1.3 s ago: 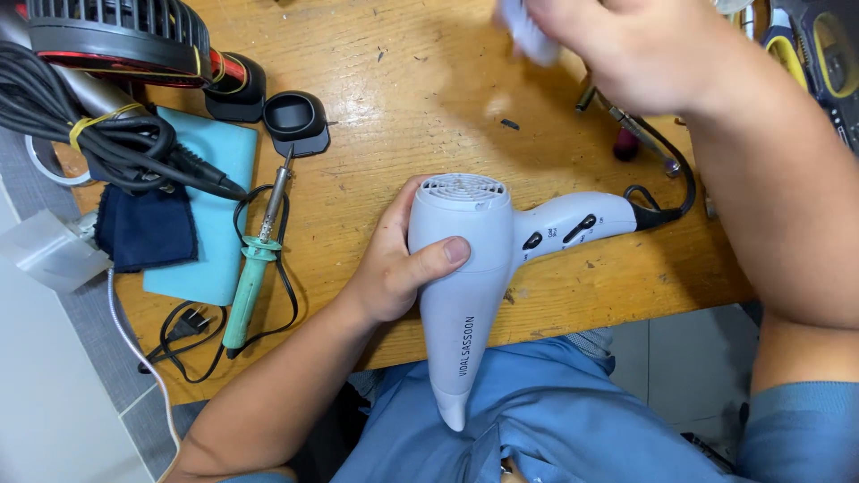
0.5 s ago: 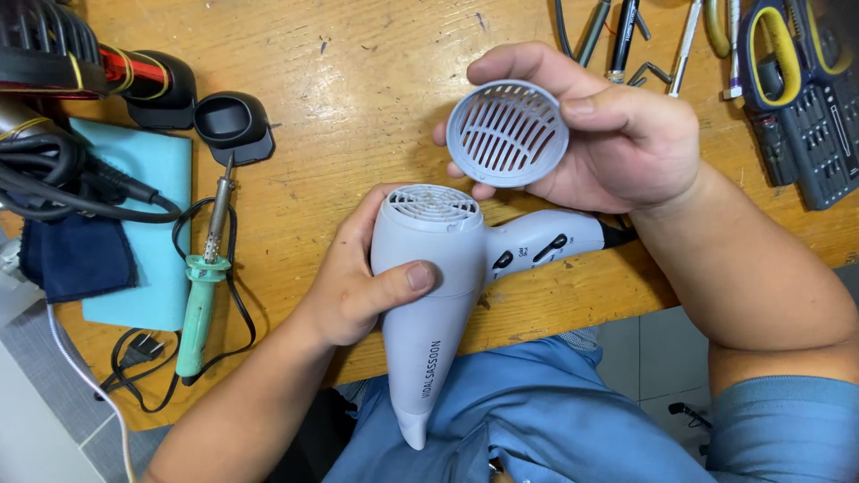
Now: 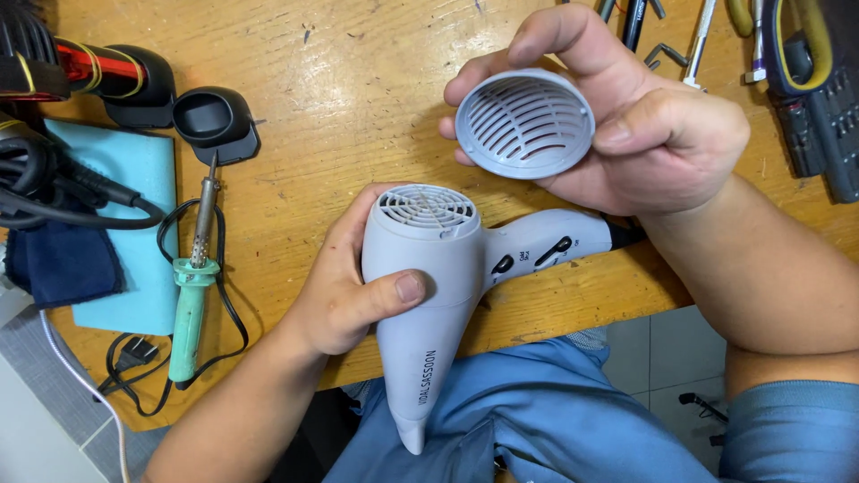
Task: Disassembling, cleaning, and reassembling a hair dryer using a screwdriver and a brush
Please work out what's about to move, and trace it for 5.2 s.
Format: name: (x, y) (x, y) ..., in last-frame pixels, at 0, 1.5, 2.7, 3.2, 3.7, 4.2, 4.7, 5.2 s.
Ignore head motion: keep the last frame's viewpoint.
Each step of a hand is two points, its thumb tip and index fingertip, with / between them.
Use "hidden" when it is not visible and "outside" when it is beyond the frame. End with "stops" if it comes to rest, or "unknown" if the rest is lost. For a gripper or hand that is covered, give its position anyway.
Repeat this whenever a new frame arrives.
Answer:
pale lavender hair dryer: (425, 287) (401, 290) (411, 334) (407, 338) (413, 334) (414, 335) (416, 328) (409, 338)
round slotted filter cap: (525, 123) (412, 204) (446, 271) (441, 263) (436, 261) (449, 279) (446, 244) (450, 258)
left hand: (418, 283)/(424, 198) (380, 239)/(431, 203) (410, 286)/(451, 259) (417, 286)/(440, 276) (412, 282)/(443, 268) (413, 307)/(460, 264) (438, 312)/(452, 271) (431, 307)/(443, 275)
right hand: (618, 143)/(526, 62) (470, 228)/(398, 155) (474, 314)/(399, 227) (460, 291)/(411, 224) (457, 284)/(411, 223) (487, 329)/(400, 229) (448, 278)/(422, 218) (439, 288)/(427, 226)

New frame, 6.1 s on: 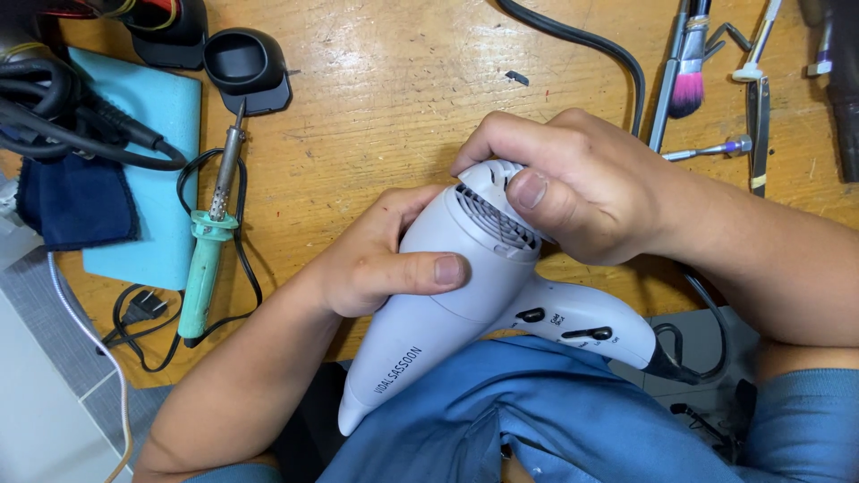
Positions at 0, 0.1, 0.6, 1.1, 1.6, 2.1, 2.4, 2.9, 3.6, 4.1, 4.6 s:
pale lavender hair dryer: (446, 298) (447, 298) (448, 291) (443, 296) (441, 287) (440, 277) (444, 265) (447, 264) (456, 261) (453, 261) (456, 270)
round slotted filter cap: (499, 185) (502, 184) (502, 183) (588, 45) outside stops
silver precision screwdriver with purple band: (706, 150) (706, 150) (706, 150) (706, 150) (706, 150) outside (796, 274) (610, 260) (598, 272) (662, 240) (609, 277)
left hand: (454, 271)/(488, 231) (453, 269)/(488, 227) (457, 258)/(488, 224) (458, 265)/(492, 186) (448, 258)/(485, 217) (435, 241)/(471, 203) (437, 224)/(462, 188) (458, 226)/(471, 182) (467, 229)/(473, 184) (463, 231)/(474, 186) (472, 240)/(479, 188)
right hand: (513, 190)/(468, 176) (513, 191)/(468, 171) (502, 197)/(471, 161) (544, 70)/outside (723, 94)/(701, 63) (806, 160)/(810, 140) (667, 247)/(680, 149) (617, 292)/(588, 246) (593, 293)/(575, 255) (629, 238)/(615, 227) (616, 305)/(578, 276)

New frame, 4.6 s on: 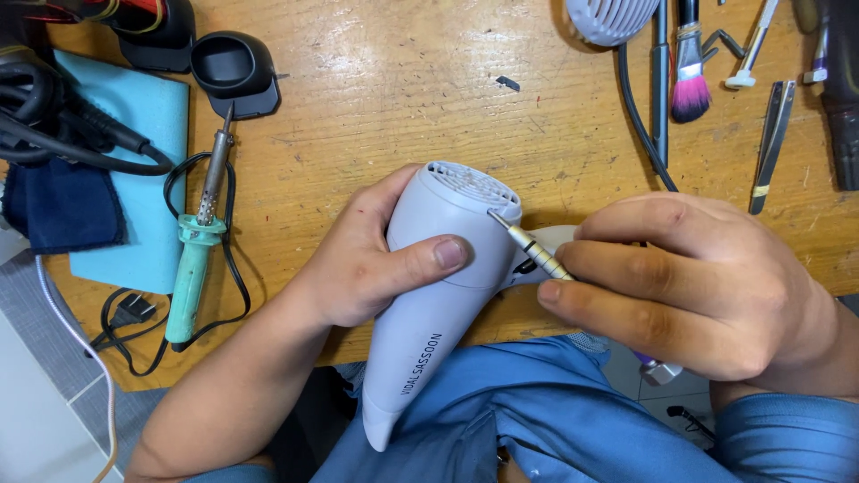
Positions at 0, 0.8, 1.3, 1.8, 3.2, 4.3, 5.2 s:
pale lavender hair dryer: (443, 279) (463, 284) (435, 235) (428, 231) (458, 290) (454, 272) (458, 273)
silver precision screwdriver with purple band: (585, 295) outside (782, 376) (749, 409) (794, 434) (796, 406) (735, 251)
left hand: (457, 250)/(468, 196) (540, 361)/(566, 346) (526, 297)/(518, 287) (518, 293)/(515, 284) (532, 360)/(555, 312) (530, 342)/(561, 311) (528, 313)/(550, 259)
right hand: (599, 318)/(562, 288) outside/(839, 249) (743, 390)/(698, 331) (701, 392)/(658, 359) (715, 387)/(706, 369) (751, 400)/(696, 349) (777, 64)/(798, 39)

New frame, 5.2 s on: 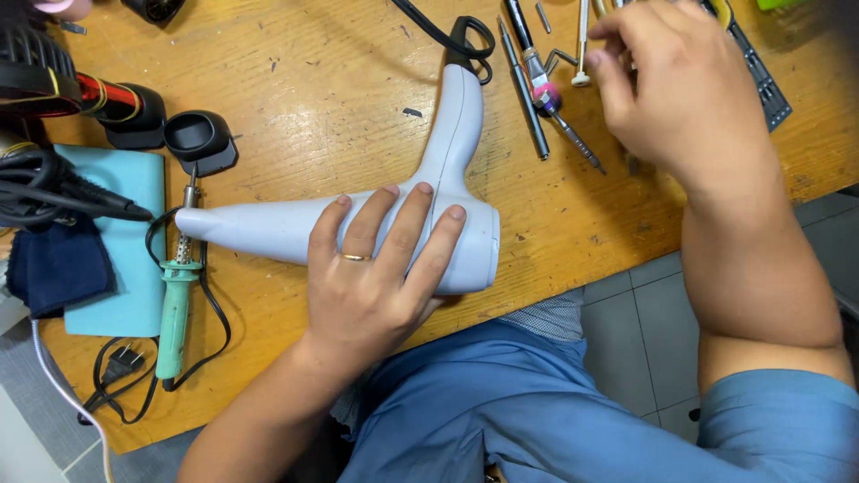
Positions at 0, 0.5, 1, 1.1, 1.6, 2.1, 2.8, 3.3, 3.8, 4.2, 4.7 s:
pale lavender hair dryer: (389, 236) (381, 228) (361, 234) (364, 232) (362, 235) (359, 237) (356, 238) (354, 238) (350, 237) (360, 247) (354, 253)
round slotted filter cap: hidden hidden hidden (535, 139) (493, 227) (495, 238) (498, 233) (495, 238) (490, 238) (493, 249) (484, 263)
left hand: (449, 257)/(457, 213) (444, 249)/(456, 205) (441, 266)/(428, 207) (449, 270)/(426, 207) (460, 283)/(388, 207) (457, 281)/(395, 212) (446, 286)/(397, 209) (443, 285)/(398, 209) (440, 292)/(397, 207) (446, 308)/(399, 207) (387, 264)/(403, 212)

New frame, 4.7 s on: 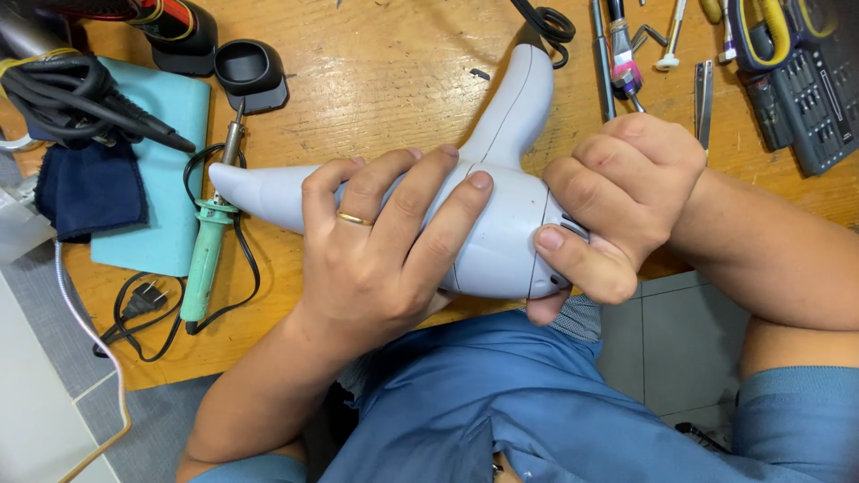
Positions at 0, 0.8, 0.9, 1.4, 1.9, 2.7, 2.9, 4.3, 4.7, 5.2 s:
pale lavender hair dryer: (423, 217) (419, 216) (417, 210) (424, 214) (421, 209) (437, 213) (440, 223) (437, 207) stops
round slotted filter cap: (558, 247) (556, 242) (552, 236) (559, 238) (556, 233) (572, 208) (573, 224) hidden hidden hidden
left hand: (459, 234)/(481, 180) (467, 235)/(469, 167) (466, 233)/(468, 166) (461, 232)/(479, 176) (452, 230)/(474, 171) (464, 227)/(492, 173) (475, 246)/(489, 186) (462, 229)/(495, 168) (479, 227)/(489, 159) (500, 238)/(478, 168)
right hand: (542, 325)/(553, 240) (540, 316)/(551, 240) (537, 315)/(550, 230) (535, 299)/(544, 216) (537, 304)/(548, 195) (551, 234)/(554, 161) (547, 254)/(560, 154) unknown

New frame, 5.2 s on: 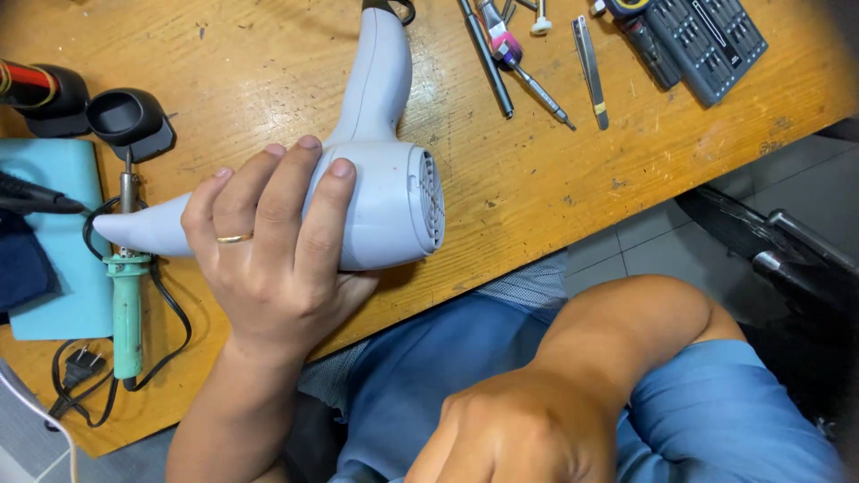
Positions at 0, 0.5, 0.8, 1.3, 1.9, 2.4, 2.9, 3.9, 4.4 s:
pale lavender hair dryer: (315, 211) (315, 211) (314, 214) (314, 208) (312, 205) (318, 203) (316, 208) (314, 213) (250, 262)
pink-bristled brush with black handle: (494, 21) (494, 21) outside (484, 168) (539, 195) (488, 166) (480, 213) (524, 254) (522, 117)
left hand: (387, 232)/(341, 169) (377, 232)/(342, 169) (393, 241)/(346, 163) (377, 228)/(348, 162) (376, 220)/(346, 156) (343, 217)/(353, 155) (359, 225)/(362, 163) (347, 249)/(337, 180) (267, 323)/(196, 247)
right hand: outside (515, 209)/(480, 200) (478, 1)/outside (508, 174)/(519, 147) (518, 185)/(535, 164) (476, 184)/(489, 172) (518, 188)/(537, 160) (535, 258)/(549, 233) (500, 161)/(511, 141)

